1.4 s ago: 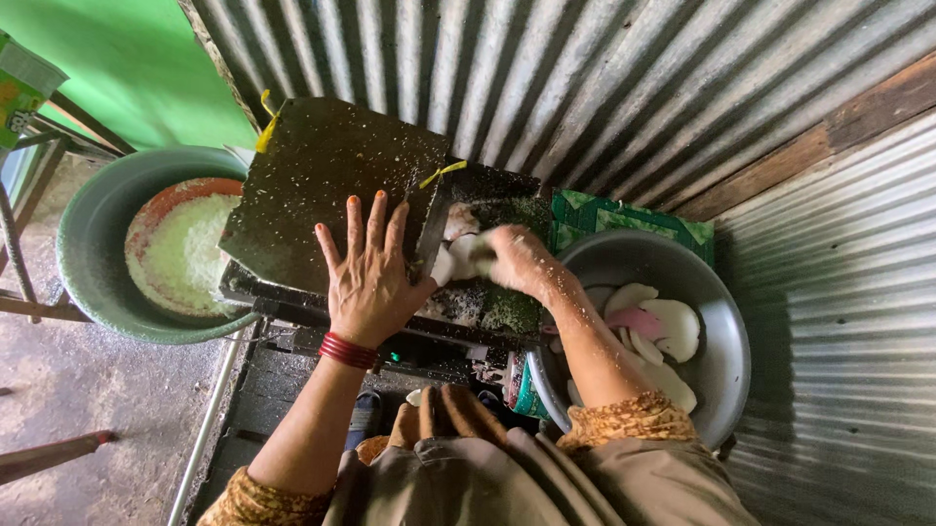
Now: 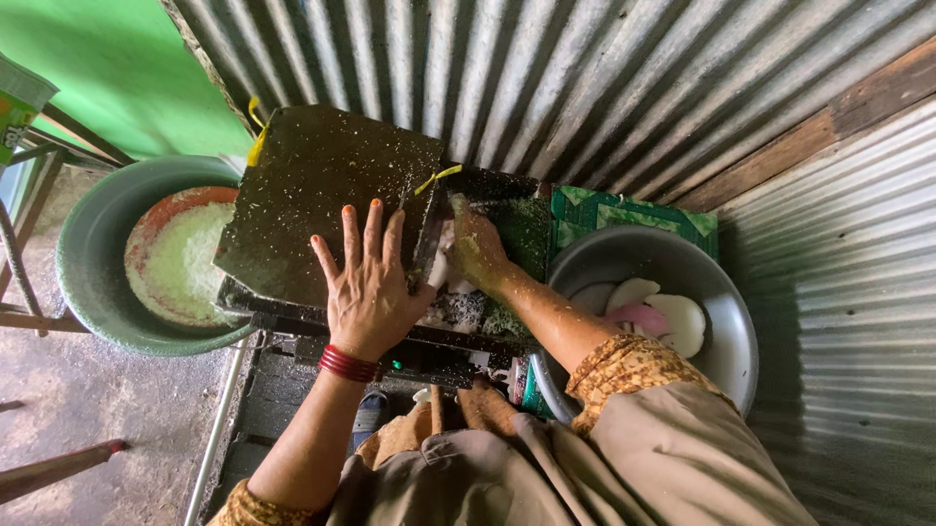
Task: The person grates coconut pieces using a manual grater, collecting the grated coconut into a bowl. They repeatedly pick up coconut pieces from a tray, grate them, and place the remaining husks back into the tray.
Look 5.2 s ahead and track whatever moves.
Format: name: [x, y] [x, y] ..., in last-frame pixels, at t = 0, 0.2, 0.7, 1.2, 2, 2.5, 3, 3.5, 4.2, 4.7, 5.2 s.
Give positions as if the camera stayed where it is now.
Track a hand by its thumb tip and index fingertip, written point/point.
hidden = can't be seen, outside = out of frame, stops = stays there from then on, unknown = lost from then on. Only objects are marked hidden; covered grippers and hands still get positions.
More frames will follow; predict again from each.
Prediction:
white coconut chunk: [442, 257] [444, 257] [454, 261] [501, 232] [461, 241] [461, 235] [456, 233] [458, 236] [453, 244] stops
right hand: [460, 205]/[448, 230] [444, 231]/[449, 222] [447, 252]/[459, 228] [487, 223]/[486, 208] [462, 236]/[453, 242] [455, 239]/[466, 240] [449, 248]/[454, 243] [462, 245]/[469, 246] [460, 246]/[460, 242] [453, 301]/[448, 251] [484, 296]/[459, 287]

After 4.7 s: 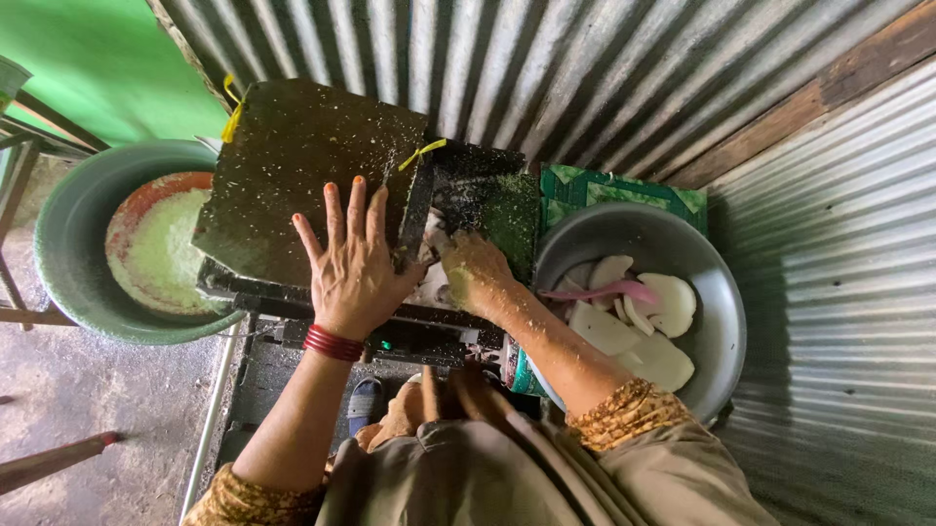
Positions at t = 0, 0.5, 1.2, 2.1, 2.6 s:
round white coconut piece: [437, 281] [447, 267] [433, 260] [431, 256] [423, 259]
right hand: [442, 282]/[435, 231] [473, 275]/[446, 267] [450, 276]/[439, 256] [445, 266]/[434, 263] [427, 274]/[409, 258]

